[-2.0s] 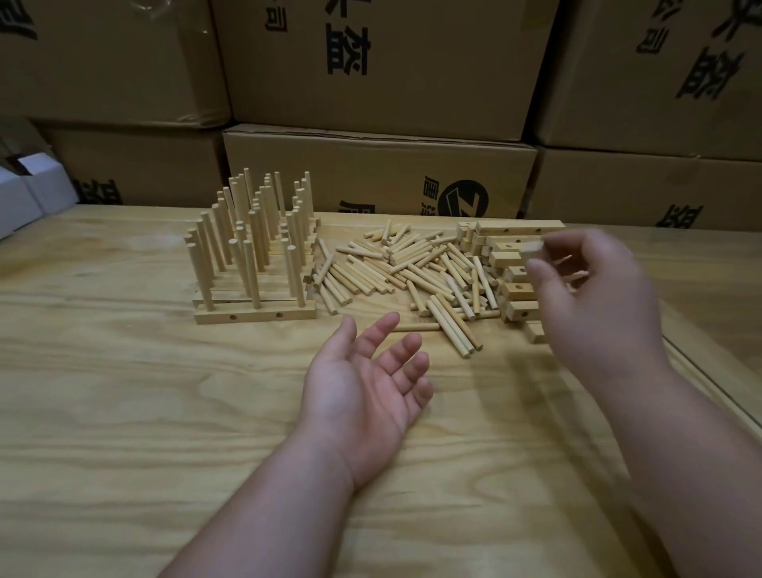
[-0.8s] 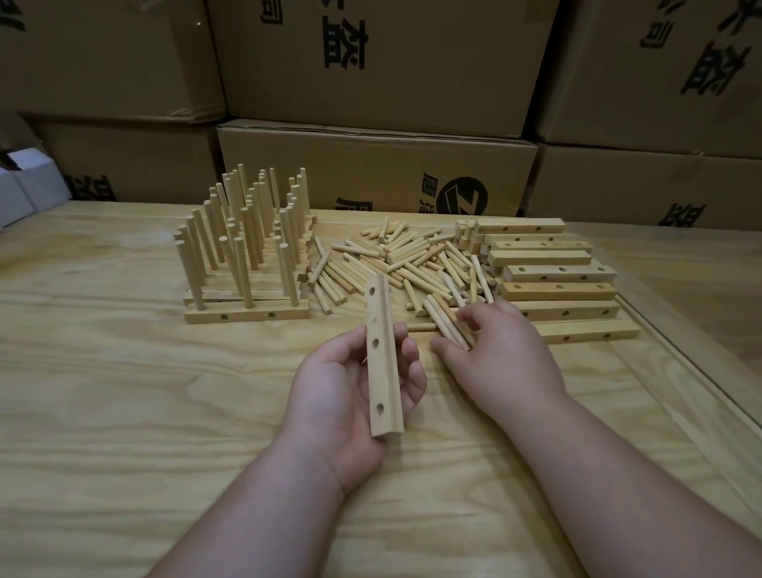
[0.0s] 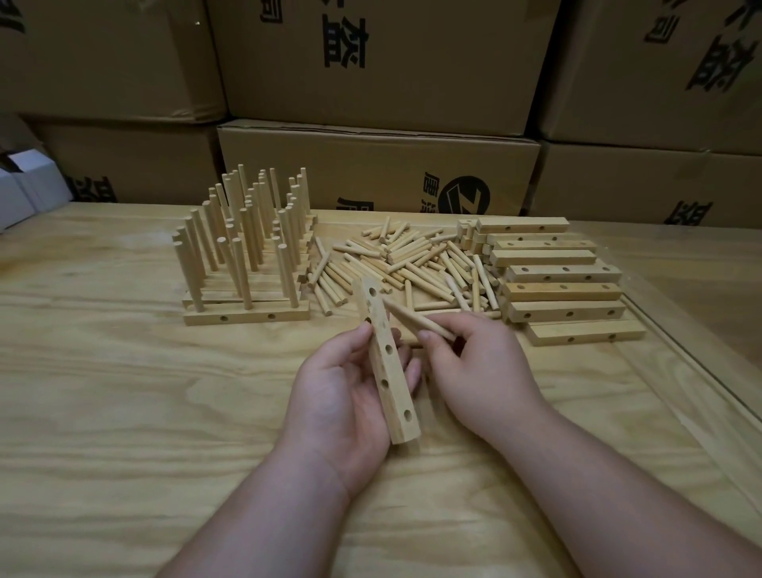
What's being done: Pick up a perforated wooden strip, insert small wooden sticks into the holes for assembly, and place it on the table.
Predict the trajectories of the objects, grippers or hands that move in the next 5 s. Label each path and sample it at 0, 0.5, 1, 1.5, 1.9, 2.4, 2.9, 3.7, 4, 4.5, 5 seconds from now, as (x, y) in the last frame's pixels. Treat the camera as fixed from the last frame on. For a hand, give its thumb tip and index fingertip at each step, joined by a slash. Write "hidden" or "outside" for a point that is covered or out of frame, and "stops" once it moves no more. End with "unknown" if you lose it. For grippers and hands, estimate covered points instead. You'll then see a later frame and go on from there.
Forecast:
pale perforated wooden strip: (388, 359) (381, 350) (377, 362) (394, 367) (404, 369) (388, 348) (372, 347) (373, 348) (377, 352) (376, 352) (386, 360)
pale wooden stick: (417, 318) (416, 292) (412, 293) (427, 281) (428, 286) (384, 256) (380, 263) (393, 268) (403, 312) (442, 347) (459, 308)
golden wooden stick: (427, 341) (402, 370) hidden hidden hidden (421, 370) (416, 313) (424, 323) (422, 326) (413, 317) (436, 331)
left hand: (376, 330)/(400, 327) (370, 318)/(396, 320) (360, 298)/(393, 311) (394, 314)/(420, 313) (402, 317)/(418, 314) (363, 299)/(397, 289) (350, 303)/(375, 289) (360, 305)/(378, 293) (364, 308)/(381, 298) (354, 308)/(379, 301) (373, 311)/(399, 307)
right hand: (425, 330)/(415, 318) (442, 309)/(423, 289) (457, 259)/(441, 259) (473, 252)/(457, 247) (462, 259)/(452, 274) (398, 341)/(388, 376) (429, 319)/(425, 312) (424, 317)/(422, 311) (422, 306)/(421, 330) (473, 253)/(439, 302) (444, 308)/(442, 309)

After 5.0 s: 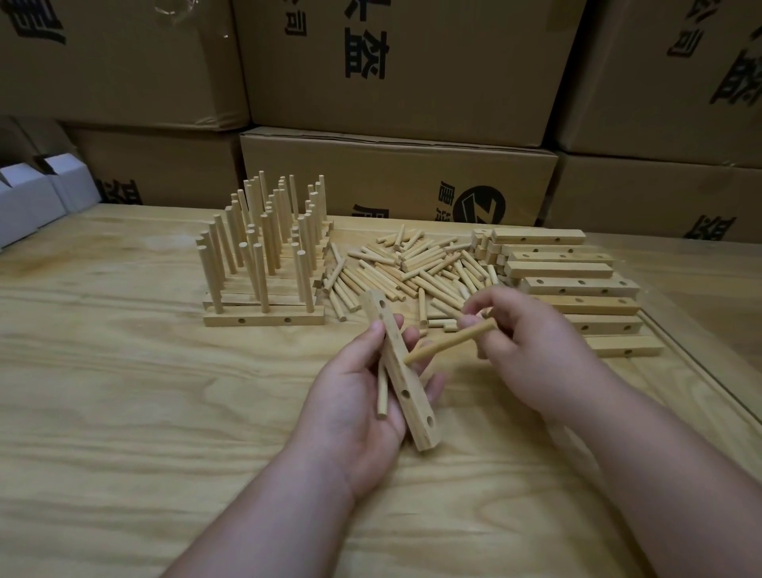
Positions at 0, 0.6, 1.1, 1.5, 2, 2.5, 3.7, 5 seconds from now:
pale perforated wooden strip: (400, 368) (413, 379) (426, 385) (411, 377) (416, 382) (377, 362) (369, 360) (383, 352)
pale wooden stick: (474, 319) (465, 304) (473, 304) (387, 282) (380, 283) (348, 278) (343, 282) (374, 270)
golden wooden stick: (450, 341) (472, 366) (488, 372) (400, 339) (383, 350) (386, 310) (385, 308) (418, 309)
pale wooden stick: (382, 386) (392, 395) (400, 404) (387, 394) (398, 407) (446, 325) (434, 349) (468, 365)
left hand: (388, 319)/(414, 316) (415, 326)/(440, 325) (426, 334)/(446, 333) (405, 322)/(443, 324) (411, 321)/(460, 329) (345, 319)/(380, 315) (334, 321)/(371, 314) (348, 318)/(373, 305)
right hand: (459, 318)/(456, 319) (468, 299)/(462, 294) (465, 288)/(460, 293) (480, 287)/(461, 309) (433, 336)/(416, 346) (469, 273)/(457, 294) (443, 323)/(436, 318) (446, 357)/(442, 364)

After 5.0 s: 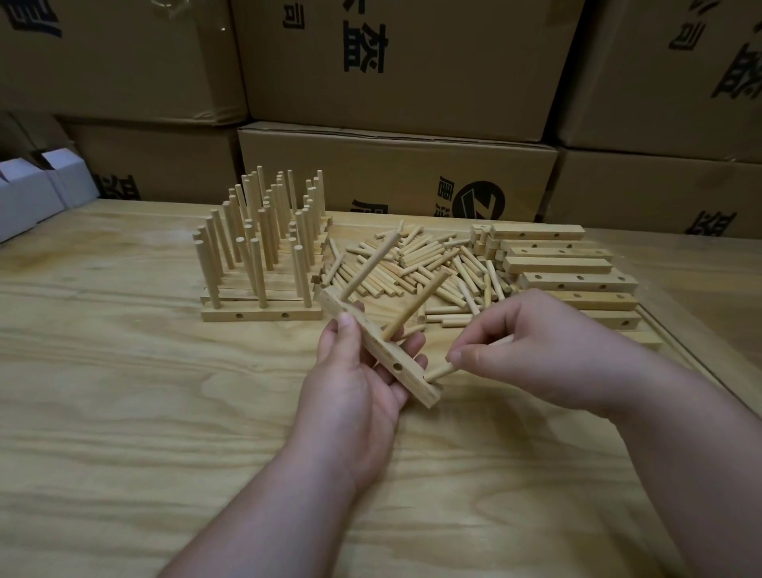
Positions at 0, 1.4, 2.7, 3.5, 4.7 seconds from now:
pale perforated wooden strip: (380, 347) (383, 350) (365, 277) hidden (258, 321)
pale wooden stick: (370, 265) (385, 270) (331, 199) hidden (200, 282)
golden wooden stick: (416, 304) (425, 316) (389, 223) hidden (252, 284)
pale wooden stick: (464, 360) (465, 368) (446, 253) hidden (303, 286)
left hand: (345, 313)/(370, 300) (355, 313)/(376, 298) (409, 328)/(441, 341) unknown
right hand: (442, 352)/(438, 359) (431, 372)/(436, 380) (420, 312)/(423, 296) unknown

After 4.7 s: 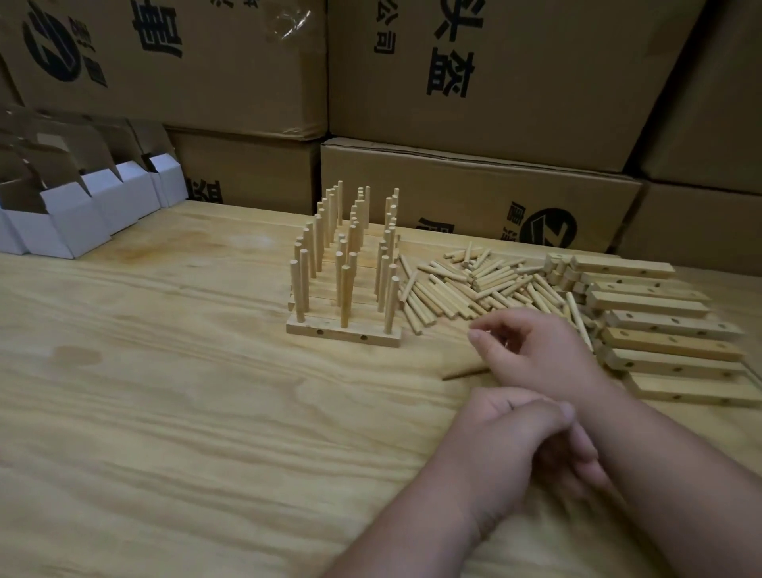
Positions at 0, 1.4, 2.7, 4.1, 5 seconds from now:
golden perforated wooden strip: (693, 390) (540, 390) (459, 357) (482, 389) (477, 414)
darker wooden stick: (469, 372) (469, 372) (469, 372) (537, 403) (595, 365)

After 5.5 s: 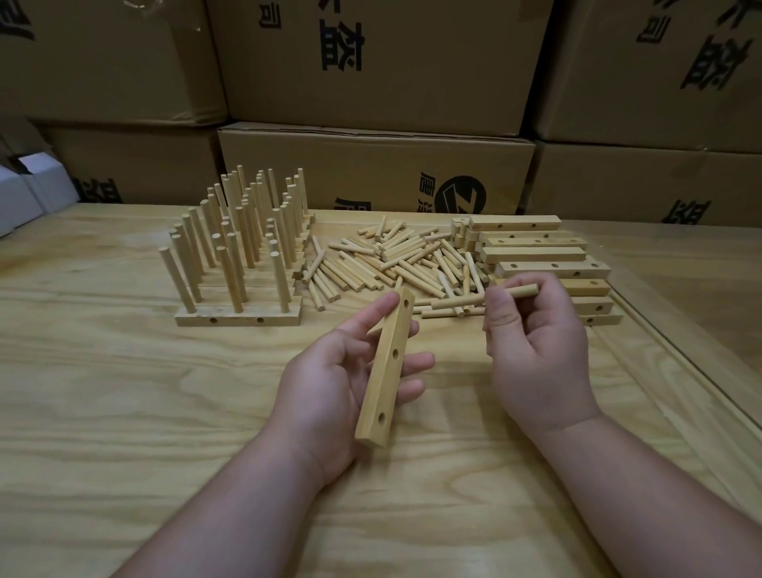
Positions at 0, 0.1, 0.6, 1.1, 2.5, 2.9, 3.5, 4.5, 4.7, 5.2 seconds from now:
golden perforated wooden strip: (386, 365) (381, 363) (415, 371) (382, 322) (398, 375) (392, 378) (386, 402) (354, 335) (354, 336) (363, 346)
darker wooden stick: (483, 297) (491, 303) hidden hidden (448, 306) (451, 313) (442, 336) (338, 248) stops
whitish wooden stick: hidden hidden hidden hidden hidden hidden hidden (446, 314) (448, 313) (436, 348)
left hand: (371, 351)/(410, 303) (370, 351)/(406, 300) (401, 366)/(426, 341) (358, 302)/(390, 307) (399, 313)/(413, 317) (401, 317)/(421, 331) (390, 312)/(412, 330) (329, 297)/(365, 293) (330, 296)/(366, 292) (345, 301)/(377, 294)
right hand: (493, 287)/(493, 295) (506, 286)/(500, 296) (449, 299)/(449, 329) (472, 290)/(461, 303) (453, 310)/(452, 299) (460, 311)/(453, 305) (433, 342)/(429, 332) (447, 341)/(437, 314) (448, 339)/(446, 324) (454, 329)/(454, 316)

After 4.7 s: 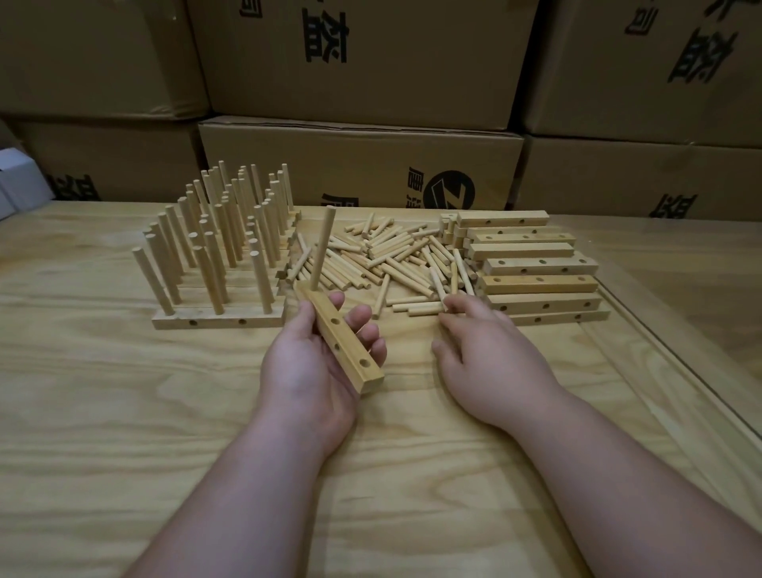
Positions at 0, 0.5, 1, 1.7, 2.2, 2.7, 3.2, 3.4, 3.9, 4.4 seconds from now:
golden perforated wooden strip: (338, 337) (348, 347) (349, 336) (350, 332) (356, 332) (350, 330) (347, 329) (349, 326) (346, 324) (341, 326)
darker wooden stick: (323, 248) (324, 252) (366, 251) (392, 259) (404, 264) (384, 257) (377, 254) (391, 256) (386, 255) (372, 252)
whitish wooden stick: (436, 311) (424, 347) (411, 296) (402, 316) (407, 316) (393, 302) (387, 297) (396, 302) (393, 299) (383, 293)
tan wooden stick: hidden (434, 315) (434, 315) (434, 315) (434, 315) (434, 315) (444, 338) (434, 344) (417, 336) (399, 345)
left hand: (313, 296)/(350, 292) (328, 301)/(361, 294) (338, 301)/(368, 293) (344, 291)/(370, 290) (350, 287)/(375, 289) (344, 308)/(372, 300) (340, 307)/(366, 297) (347, 303)/(367, 301) (340, 298)/(368, 293) (331, 299)/(362, 291)
right hand: (435, 338)/(434, 322) (442, 328)/(442, 315) (449, 308)/(444, 308) (439, 311)/(431, 301) (441, 309)/(433, 307) (458, 297)/(439, 285) (441, 336)/(428, 309) (427, 339)/(421, 339) (449, 308)/(446, 317) (432, 330)/(427, 332)

